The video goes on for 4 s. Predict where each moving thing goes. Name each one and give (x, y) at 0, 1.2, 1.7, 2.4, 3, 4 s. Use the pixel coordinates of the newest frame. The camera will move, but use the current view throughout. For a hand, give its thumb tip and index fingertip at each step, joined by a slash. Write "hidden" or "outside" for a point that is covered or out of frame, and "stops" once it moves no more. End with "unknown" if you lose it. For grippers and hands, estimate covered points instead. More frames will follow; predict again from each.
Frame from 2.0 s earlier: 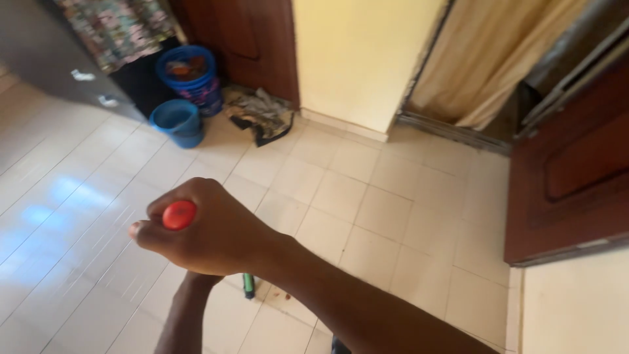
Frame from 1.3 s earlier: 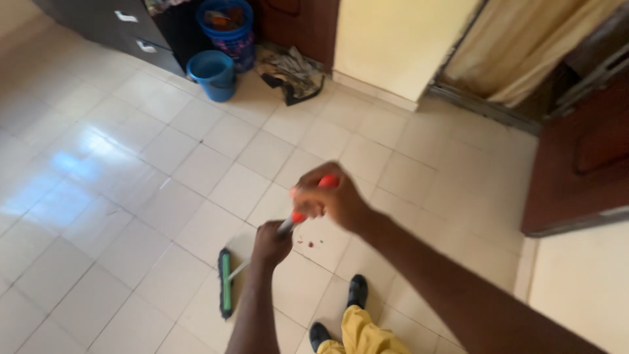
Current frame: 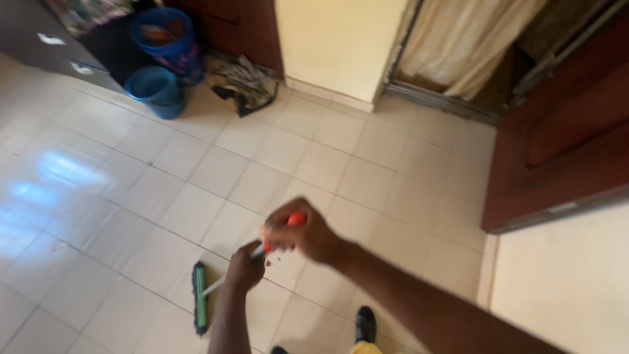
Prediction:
green broom with red-tipped metal handle: (254, 256) (220, 237) (225, 191) (161, 213) (220, 192) (229, 222)
left hand: (264, 255)/(269, 246) (233, 239)/(229, 238) (251, 195)/(256, 196) (187, 219)/(189, 215) (239, 195)/(241, 188) (249, 234)/(243, 228)
right hand: (268, 233)/(275, 241) (192, 206)/(214, 217) (174, 143)/(194, 155) (114, 176)/(149, 193) (197, 153)/(221, 172) (231, 173)/(254, 198)

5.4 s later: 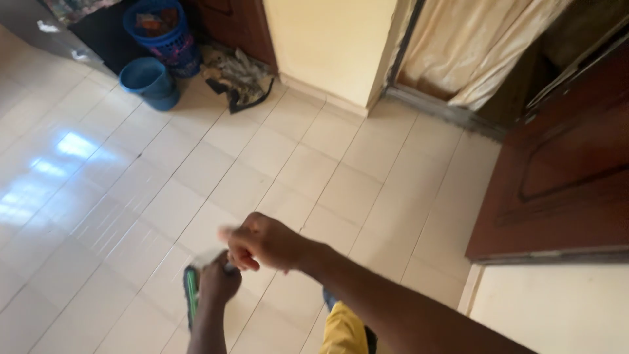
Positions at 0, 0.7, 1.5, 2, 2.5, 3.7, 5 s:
green broom with red-tipped metal handle: (227, 266) (181, 226) (173, 313) (233, 222) (202, 274) (197, 320) outside
left hand: (236, 264)/(236, 254) (220, 215)/(226, 221) (208, 295)/(202, 290) (255, 211)/(252, 220) (219, 268)/(220, 268) (226, 278)/(233, 271) outside
right hand: (225, 232)/(257, 264) (44, 185)/(115, 208) (148, 305)/(174, 297) (201, 180)/(227, 176) (134, 284)/(177, 265) outside outside

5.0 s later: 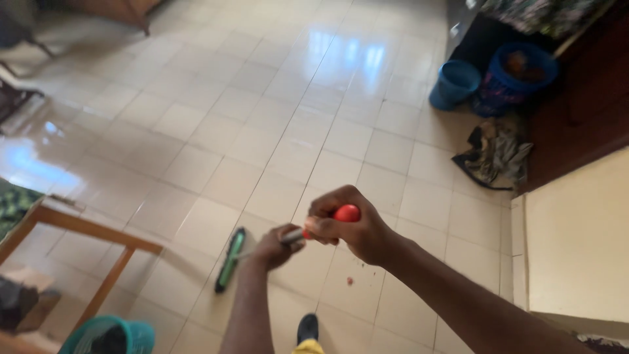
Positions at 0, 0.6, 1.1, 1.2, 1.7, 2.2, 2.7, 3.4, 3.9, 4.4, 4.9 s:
green broom with red-tipped metal handle: (290, 237) (382, 270) (303, 272) (290, 264) (299, 232) (250, 220) (249, 256) (269, 210) (244, 239) (329, 228) (377, 207)
left hand: (303, 244)/(299, 233) (373, 263)/(369, 266) (294, 259)/(293, 251) (288, 258)/(285, 250) (319, 236)/(315, 232) (262, 220)/(261, 222) (265, 261)/(258, 245) (293, 214)/(290, 220) (252, 241)/(252, 237) (328, 232)/(329, 229) (371, 204)/(363, 220)
right hand: (310, 224)/(333, 236) (404, 262)/(437, 284) (346, 289)/(345, 305) (329, 278)/(336, 293) (347, 175)/(356, 203) (243, 182)/(261, 206) (286, 262)/(287, 270) (236, 154)/(259, 174) (269, 207)/(283, 222) (367, 184)/(374, 198) (405, 151)/(428, 168)

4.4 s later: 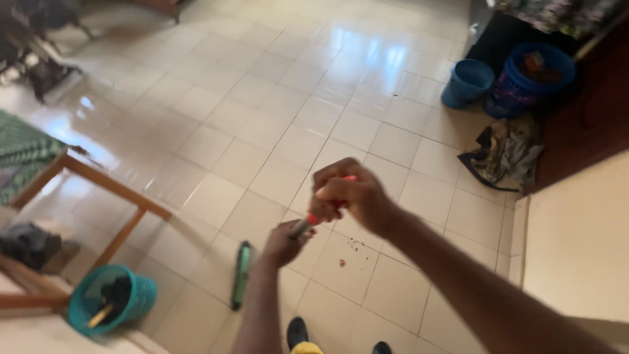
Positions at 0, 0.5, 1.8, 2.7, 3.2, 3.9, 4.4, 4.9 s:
green broom with red-tipped metal handle: (298, 230) (344, 214) (327, 234) (264, 265) (329, 210) (247, 242) (341, 229) (449, 236)
left hand: (306, 233)/(308, 230) (349, 210)/(340, 225) (341, 220)/(331, 238) (280, 266)/(273, 261) (353, 213)/(352, 213) (265, 244)/(261, 240) (346, 234)/(339, 229) (442, 247)/(435, 249)
right hand: (324, 191)/(330, 206) (355, 161)/(379, 182) (358, 203)/(373, 213) (300, 238)/(313, 264) (323, 132)/(357, 172) (256, 216)/(282, 239) (391, 175)/(410, 207) (529, 165)/(548, 213)

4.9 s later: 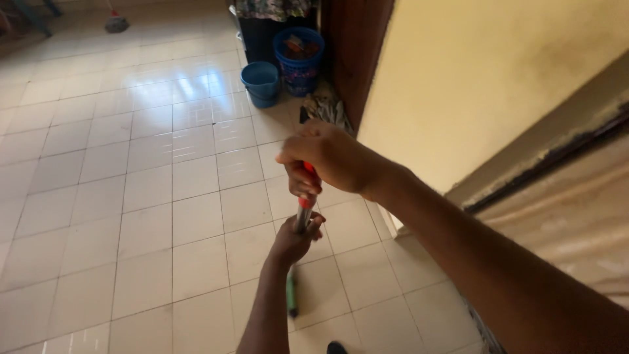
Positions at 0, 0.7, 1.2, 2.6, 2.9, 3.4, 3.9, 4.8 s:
green broom with red-tipped metal handle: (302, 221) (278, 190) (336, 193) (371, 183) (429, 155) (370, 113) (327, 142) (366, 77)
left hand: (319, 221)/(319, 224) (295, 203)/(277, 204) (346, 208)/(345, 202) (365, 203)/(364, 195) (420, 175)/(417, 178) (367, 136)/(357, 142) (327, 164)/(326, 155) (370, 108)/(363, 113)
right hand: (280, 153)/(314, 180) (278, 122)/(302, 151) (389, 138)/(392, 170) (426, 147)/(430, 173) (481, 86)/(494, 117) (408, 32)/(414, 63) (363, 114)/(364, 131) outside/(382, 26)

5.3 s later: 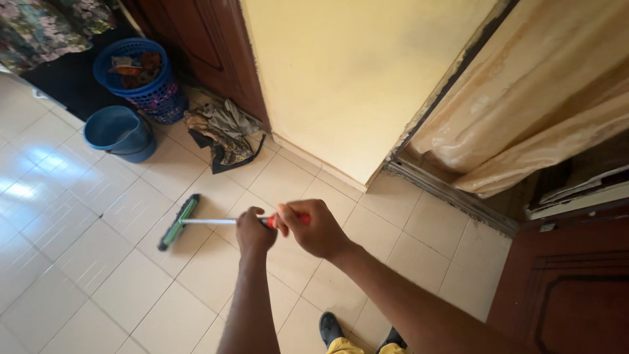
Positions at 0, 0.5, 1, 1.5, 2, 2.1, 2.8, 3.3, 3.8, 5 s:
green broom with red-tipped metal handle: (246, 221) (326, 195) (279, 198) (181, 261) (223, 265) (230, 277) (183, 323) (300, 261) (456, 199) (538, 204)
left hand: (273, 220)/(261, 212) (350, 196)/(346, 186) (296, 188)/(296, 186) (209, 251)/(199, 240) (251, 256)/(247, 240) (259, 265)/(252, 254) (202, 311)/(196, 310) (308, 261)/(300, 254) (429, 206)/(430, 208) (503, 211)/(495, 203)
right hand: (279, 206)/(286, 233) (378, 136)/(380, 159) (254, 138)/(280, 159) (185, 281)/(198, 280) (200, 269)/(217, 267) (175, 284)/(206, 288) (186, 343)/(212, 346) (331, 245)/(360, 255) (528, 148)/(569, 167) outside

